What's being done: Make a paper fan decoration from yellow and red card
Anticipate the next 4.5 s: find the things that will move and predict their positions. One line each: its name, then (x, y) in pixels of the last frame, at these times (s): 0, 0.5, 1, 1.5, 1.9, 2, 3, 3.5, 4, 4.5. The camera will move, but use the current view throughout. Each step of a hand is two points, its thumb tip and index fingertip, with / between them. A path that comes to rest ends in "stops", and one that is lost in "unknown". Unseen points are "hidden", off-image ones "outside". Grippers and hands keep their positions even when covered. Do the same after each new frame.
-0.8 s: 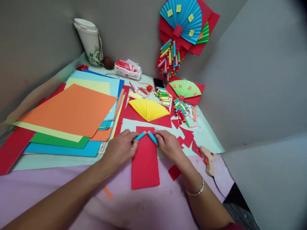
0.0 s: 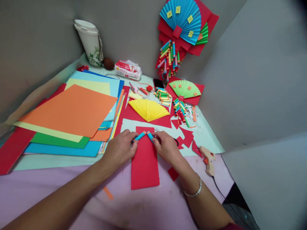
blue rolled paper tube: (140, 136) (140, 136) (140, 136) (140, 136) (139, 136) (139, 136) (146, 135) (166, 106) (165, 94) hidden
blue rolled paper tube: (151, 137) (151, 136) (150, 136) (151, 137) (151, 136) (151, 136) (149, 141) (165, 110) (165, 97) hidden
left hand: (136, 139)/(138, 137) (136, 140)/(138, 137) (138, 141)/(137, 137) (137, 141)/(137, 137) (139, 142)/(137, 135) (138, 142)/(137, 135) (144, 142)/(145, 142) (138, 139)/(140, 138) (132, 139)/(133, 136) (135, 143)/(132, 142)
right hand: (154, 139)/(151, 136) (155, 138)/(151, 135) (151, 140)/(150, 135) (152, 140)/(150, 136) (153, 138)/(151, 135) (153, 138)/(152, 135) (144, 140)/(144, 139) (161, 111)/(162, 112) (165, 101)/(165, 95) (151, 139)/(153, 131)

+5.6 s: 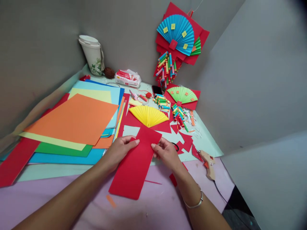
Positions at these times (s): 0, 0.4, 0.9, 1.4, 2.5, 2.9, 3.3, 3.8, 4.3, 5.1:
large notched red card: (136, 162) (135, 166) (135, 165) (139, 167) (139, 164) (139, 163) (139, 163) (138, 163) (147, 145) (152, 133)
right hand: (152, 144)/(153, 146) (150, 146)/(154, 149) (150, 145)/(151, 149) (152, 146)/(155, 150) (152, 145)/(155, 150) (151, 145)/(156, 150) (152, 145)/(156, 150) (154, 143)/(153, 147) (163, 135)/(163, 139) (174, 131)/(174, 132)

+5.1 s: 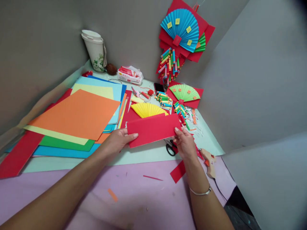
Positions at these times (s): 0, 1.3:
large notched red card: (153, 130) (136, 128)
left hand: (140, 134)/(140, 134) (141, 131)/(141, 122)
right hand: (175, 128)/(176, 129) (154, 142)/(152, 139)

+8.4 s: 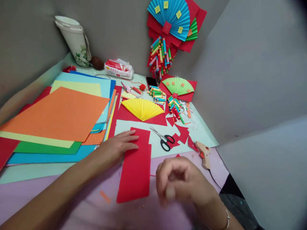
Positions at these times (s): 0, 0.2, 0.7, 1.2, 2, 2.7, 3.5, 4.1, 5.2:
large notched red card: (136, 165) (140, 164) (134, 176) (132, 174) stops
small red card rectangle: (183, 132) (183, 132) (183, 132) (177, 135) (177, 134) (155, 135) (145, 136) stops
left hand: (128, 148)/(138, 148) (125, 149)/(138, 147) (138, 156)/(144, 146) (137, 157)/(144, 145) stops

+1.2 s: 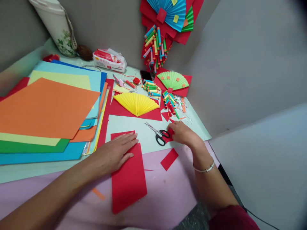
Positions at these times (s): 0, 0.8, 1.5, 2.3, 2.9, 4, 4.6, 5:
small red card rectangle: (171, 130) (172, 129) (149, 130) (139, 132) (139, 133) (139, 132) stops
right hand: (174, 135)/(168, 132) (174, 136)/(173, 133) (153, 133)/(152, 129) (141, 138)/(141, 131) (142, 138)/(142, 129) (142, 137)/(140, 129) (146, 136)/(143, 128) (145, 136)/(143, 128)

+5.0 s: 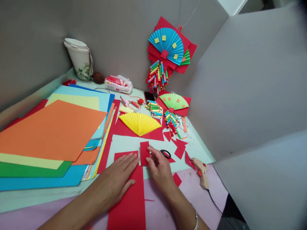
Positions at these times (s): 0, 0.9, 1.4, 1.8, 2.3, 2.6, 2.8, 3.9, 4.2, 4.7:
small red card rectangle: (145, 153) (165, 150) stops
small red card triangle: (167, 135) (167, 135) (165, 134) (170, 132) (150, 154) (143, 157) stops
left hand: (132, 177)/(140, 162) (132, 178)/(139, 163) (133, 178)/(140, 164) (132, 179)/(140, 165) (132, 179)/(140, 166) (131, 179)/(141, 166) (131, 180)/(140, 166) (134, 182)/(141, 169) stops
right hand: (149, 158)/(147, 149) (168, 137)/(168, 134) (163, 136)/(165, 133) (175, 130)/(173, 129) (154, 151)/(155, 148) (147, 155)/(148, 153) unknown

